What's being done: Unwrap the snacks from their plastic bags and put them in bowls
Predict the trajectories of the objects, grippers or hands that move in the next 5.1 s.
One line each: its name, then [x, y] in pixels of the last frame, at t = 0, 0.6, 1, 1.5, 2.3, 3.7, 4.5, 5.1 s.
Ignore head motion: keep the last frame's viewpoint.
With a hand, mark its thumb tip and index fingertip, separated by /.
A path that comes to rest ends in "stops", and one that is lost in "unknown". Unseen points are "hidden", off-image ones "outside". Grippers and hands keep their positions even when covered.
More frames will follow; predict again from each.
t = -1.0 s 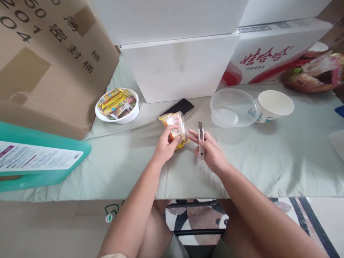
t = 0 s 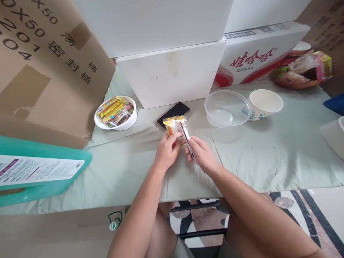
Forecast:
white utility knife: [188, 143] [188, 146] [212, 136] [223, 143] stops
bunch of yellow snack bars: [176, 128] [158, 128] [176, 137] [187, 145] [193, 168] [199, 151] [234, 130] [226, 110]
clear plastic wrap: [177, 127] [160, 126] [178, 134] [179, 132] [178, 153] [181, 158] [177, 160] [173, 160]
left hand: [178, 141]/[183, 137] [165, 132]/[157, 129] [184, 142]/[165, 128] [174, 140]/[158, 127] [160, 137]/[158, 136] [175, 149]/[175, 150] [150, 144]/[144, 152] [153, 148]/[149, 155]
right hand: [187, 137]/[185, 144] [188, 147]/[188, 153] [214, 139]/[207, 134] [205, 151]/[195, 153] [209, 169]/[207, 172] [194, 162]/[196, 135] [232, 128]/[227, 112] [225, 110]/[225, 97]

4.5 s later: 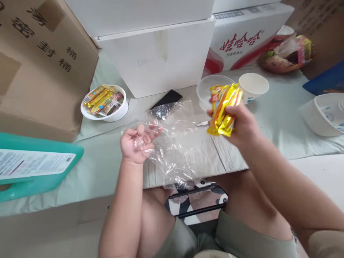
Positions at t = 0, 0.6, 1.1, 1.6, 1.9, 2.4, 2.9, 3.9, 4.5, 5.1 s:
bunch of yellow snack bars: [224, 109] [216, 94] stops
clear plastic wrap: [171, 143] [167, 143] [172, 140] [182, 132] [186, 134] [196, 142] [193, 141] [178, 144] [190, 139] [199, 124]
left hand: [142, 129]/[137, 138] [146, 132]/[143, 139] [144, 134]/[142, 141] [154, 121]/[154, 122] [161, 125]/[160, 124] [161, 129]/[159, 127] [161, 132]/[158, 131] [159, 137]/[160, 122] [181, 128]/[178, 129] [181, 131]/[170, 116]
right hand: [222, 106]/[217, 93] [214, 91]/[215, 79] [187, 127]/[191, 129] [205, 120]/[207, 119] [213, 118]/[210, 120] [231, 121]/[229, 119] [227, 125]/[232, 128] [175, 138]/[169, 129] [195, 123]/[201, 126] [209, 126]/[221, 105]

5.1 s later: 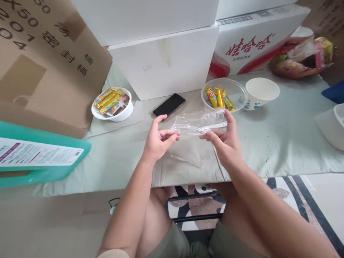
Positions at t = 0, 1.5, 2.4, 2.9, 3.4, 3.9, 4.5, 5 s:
clear plastic wrap: [197, 130] [191, 133] [212, 130] [233, 107] hidden hidden hidden hidden
left hand: [178, 135]/[169, 120] [186, 136]/[186, 131] [188, 129]/[185, 120] [233, 105]/[236, 101] [266, 90]/[276, 83] [251, 83]/[247, 88] [144, 126]/[137, 136] [141, 126]/[132, 136]
right hand: [205, 133]/[220, 111] [198, 134]/[199, 131] [218, 137]/[223, 136] [240, 124]/[237, 121] [242, 118]/[239, 117] [240, 124]/[241, 122] [131, 117]/[126, 115] [119, 110]/[112, 98]

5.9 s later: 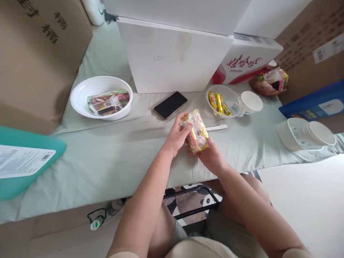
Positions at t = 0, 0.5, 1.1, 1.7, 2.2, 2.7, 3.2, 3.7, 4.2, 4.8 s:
white utility knife: [216, 128] [211, 131] [211, 125] [213, 126] [196, 128] [209, 133] [223, 133] stops
bunch of yellow snack bars: [196, 132] [191, 125] [189, 122] [182, 121] [185, 122] [183, 116] [203, 139] [199, 140] [201, 138] [201, 142]
clear plastic wrap: [196, 130] [193, 124] [192, 119] [185, 120] [187, 120] [184, 115] [202, 134] [185, 132] [183, 132] [181, 135]
left hand: [194, 122]/[190, 116] [192, 125]/[183, 110] [187, 121]/[189, 118] [186, 134]/[185, 123] [185, 136]/[185, 127] [190, 124]/[174, 113] [194, 135]/[190, 131] [174, 132]/[171, 131] [178, 124]/[174, 124] [173, 124]/[167, 126]
right hand: [207, 137]/[192, 138] [217, 133]/[213, 128] [208, 127]/[206, 128] [213, 126]/[206, 126] [197, 132]/[194, 140] [209, 136]/[206, 140] [218, 134]/[210, 127] [213, 140]/[207, 140] [232, 129]/[224, 126] [209, 149]/[207, 144]

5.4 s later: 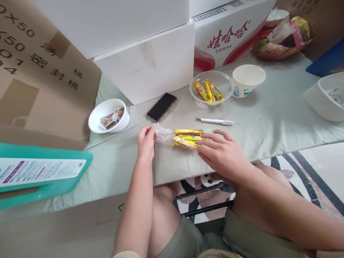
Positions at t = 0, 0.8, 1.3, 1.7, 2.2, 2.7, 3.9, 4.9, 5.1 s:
bunch of yellow snack bars: [189, 139] [186, 145] [186, 136] [187, 136] [193, 133] [208, 117] [204, 88] stops
clear plastic wrap: [167, 136] [180, 149] [176, 142] [176, 147] [170, 144] [159, 142] [176, 135] [182, 139] [182, 142]
left hand: [157, 127]/[154, 129] [177, 148]/[174, 156] [166, 131]/[165, 134] [174, 134]/[170, 138] [166, 126]/[167, 127] [135, 125]/[140, 130] [157, 122]/[156, 124] [155, 127]/[156, 133] [154, 130]/[147, 128]
right hand: [200, 148]/[200, 155] [183, 156]/[181, 135] [187, 149]/[187, 124] [190, 146]/[187, 126] [186, 132]/[185, 127] [209, 116]/[208, 106] [195, 111]/[200, 116] [213, 119]/[217, 112] [220, 127]/[222, 125]

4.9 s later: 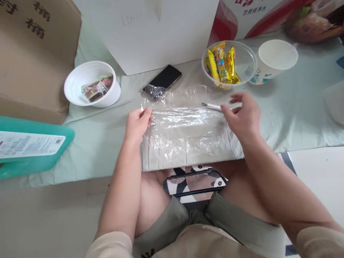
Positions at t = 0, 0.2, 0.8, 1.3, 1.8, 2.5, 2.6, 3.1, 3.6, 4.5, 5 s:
clear plastic wrap: [183, 125] [181, 129] [176, 125] [187, 128] [194, 122] [198, 114] [198, 114] [197, 111] [196, 127] [192, 118] [193, 117]
left hand: [151, 107]/[152, 114] [150, 111]/[142, 106] [179, 164]/[187, 139] [163, 148]/[169, 149] [161, 125]/[166, 129] [164, 115]/[165, 121] [164, 114]/[164, 121] [166, 109]/[163, 99] [169, 123]/[180, 120] [185, 116]/[183, 115] [181, 118]/[181, 114]
right hand: [223, 105]/[229, 99] [232, 117]/[236, 114] [209, 161]/[198, 143] [223, 140]/[216, 143] [238, 115]/[230, 118] [237, 103]/[238, 99] [236, 102]/[238, 98] [231, 106]/[228, 101] [202, 141]/[198, 133] [207, 112]/[216, 90] [206, 116]/[201, 114]

